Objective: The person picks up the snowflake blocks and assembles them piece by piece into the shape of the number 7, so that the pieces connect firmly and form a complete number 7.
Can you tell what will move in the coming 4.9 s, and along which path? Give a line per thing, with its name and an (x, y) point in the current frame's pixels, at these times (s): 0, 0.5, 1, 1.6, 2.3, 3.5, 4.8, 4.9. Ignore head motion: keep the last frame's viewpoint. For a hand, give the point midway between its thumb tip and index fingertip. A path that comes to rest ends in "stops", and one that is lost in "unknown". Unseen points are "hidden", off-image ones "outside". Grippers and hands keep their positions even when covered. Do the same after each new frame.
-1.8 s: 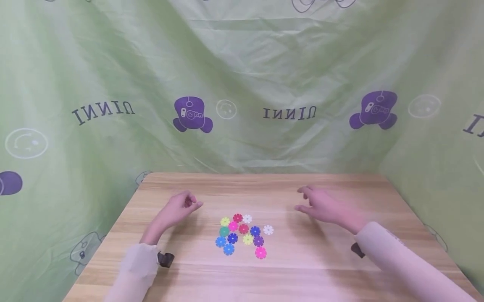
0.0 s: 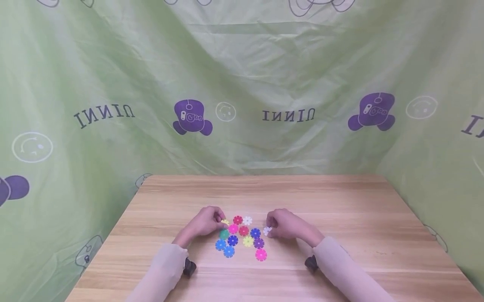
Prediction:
yellow snowflake block: (225, 222) (227, 225) (241, 216) (250, 213) (254, 214) (257, 214) (261, 205) (262, 205)
white snowflake block: (267, 231) (271, 229) (265, 217) (263, 213) (262, 213) (261, 209) (269, 203) (269, 203)
left hand: (225, 227) (227, 224) (240, 217) (248, 213) (253, 214) (256, 211) (240, 221) (241, 221)
right hand: (269, 234) (273, 231) (267, 219) (265, 215) (264, 216) (264, 213) (270, 208) (271, 207)

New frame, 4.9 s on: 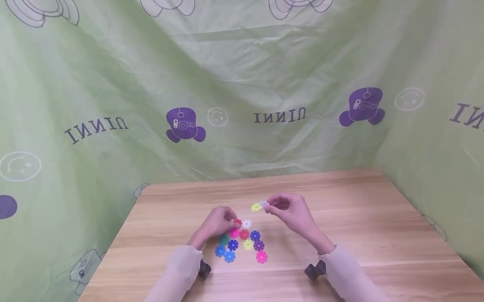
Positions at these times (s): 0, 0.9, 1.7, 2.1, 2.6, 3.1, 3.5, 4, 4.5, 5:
yellow snowflake block: (256, 207) (257, 209) (256, 215) (256, 216) (256, 216) (258, 212) (268, 208) (273, 210) stops
white snowflake block: (264, 205) (265, 207) (264, 213) (264, 214) (263, 215) (265, 212) (276, 209) (280, 210) stops
red snowflake block: (237, 222) (243, 215) (248, 218) (248, 218) (249, 218) (250, 215) (260, 210) (265, 211) stops
left hand: (238, 225) (241, 217) (247, 219) (248, 220) (248, 220) (248, 214) (246, 220) (246, 227) (246, 227) (247, 222)
right hand: (266, 208) (267, 209) (267, 214) (267, 214) (267, 215) (268, 213) (279, 209) (284, 211) stops

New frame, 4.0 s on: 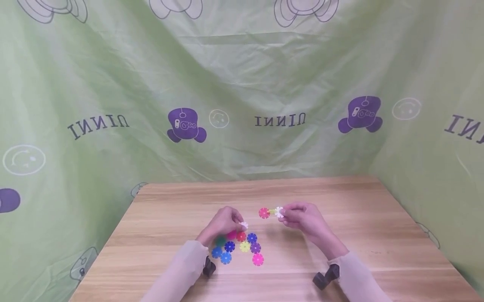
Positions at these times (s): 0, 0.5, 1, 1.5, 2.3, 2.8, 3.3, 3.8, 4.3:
white snowflake block: (244, 226) (244, 226) (246, 222) (250, 221) (251, 222) (251, 220) (252, 219) (253, 217) (253, 215)
left hand: (244, 228) (244, 229) (245, 224) (247, 224) (250, 225) (251, 222) (252, 222) (238, 223) (231, 232)

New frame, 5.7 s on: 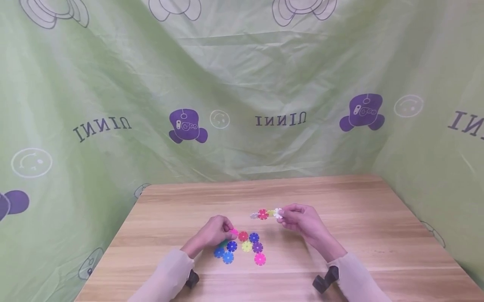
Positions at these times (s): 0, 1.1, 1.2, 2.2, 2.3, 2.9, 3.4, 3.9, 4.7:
yellow snowflake block: (271, 213) (272, 212) (272, 212) (270, 217) (270, 217) (266, 222) (262, 229) (274, 212) (279, 207)
white snowflake block: (278, 214) (279, 213) (279, 213) (277, 217) (276, 217) (273, 226) (267, 236) (277, 220) (281, 215)
red snowflake block: (263, 215) (264, 214) (264, 213) (262, 218) (261, 218) (258, 221) (257, 223) (271, 205) (277, 201)
white snowflake block: (255, 216) (256, 215) (256, 215) (254, 219) (254, 219) (250, 219) (252, 218) (268, 199) (275, 195)
pink snowflake block: (234, 233) (240, 219) (242, 218) (246, 222) (246, 222) (242, 218) (246, 214) (265, 193) (272, 189)
left hand: (234, 237) (238, 222) (239, 221) (244, 222) (244, 222) (243, 216) (247, 211) (252, 227) (256, 239)
right hand: (281, 213) (282, 213) (282, 213) (279, 216) (279, 218) (276, 227) (269, 238) (278, 222) (283, 217)

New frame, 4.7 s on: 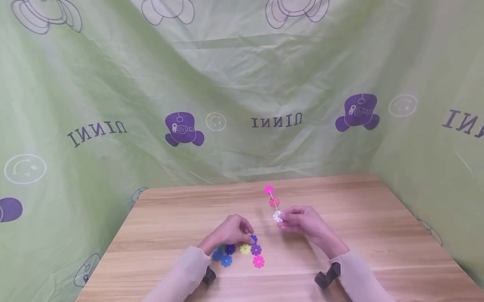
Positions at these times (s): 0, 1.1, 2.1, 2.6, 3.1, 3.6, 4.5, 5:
yellow snowflake block: (276, 209) (273, 211) (268, 216) stops
white snowflake block: (278, 216) (275, 219) (270, 223) stops
red snowflake block: (274, 202) (271, 204) (265, 210) stops
white snowflake block: (271, 196) (268, 197) (261, 204) stops
pink snowflake block: (269, 190) (266, 191) (258, 199) stops
dark blue snowflake block: (253, 239) (253, 230) (261, 224) stops
left hand: (254, 242) (252, 233) (260, 229) (262, 231) (262, 228) (249, 232) (244, 243) (242, 246)
right hand: (280, 219) (277, 220) (273, 224) stops

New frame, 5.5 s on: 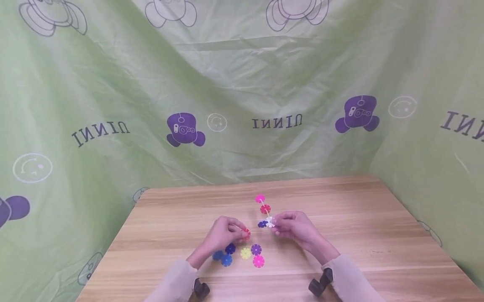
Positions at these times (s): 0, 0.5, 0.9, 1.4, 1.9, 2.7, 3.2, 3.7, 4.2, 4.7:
white snowflake block: (270, 222) (270, 222) (271, 222) (268, 225) (269, 219) (273, 214) stops
pink snowflake block: (260, 199) (259, 199) (260, 198) (256, 200) (257, 200) (250, 202) stops
red snowflake block: (246, 233) (249, 228) (252, 230) (254, 231) (256, 227) (262, 225) stops
green snowflake block: (219, 244) (219, 244) (219, 244) (219, 244) (219, 244) (219, 244) (219, 244) (222, 243) (221, 242) (230, 238)
left hand: (246, 235) (249, 228) (252, 229) (256, 229) (257, 225) (253, 220) (231, 231) (221, 245) (222, 246) (229, 239)

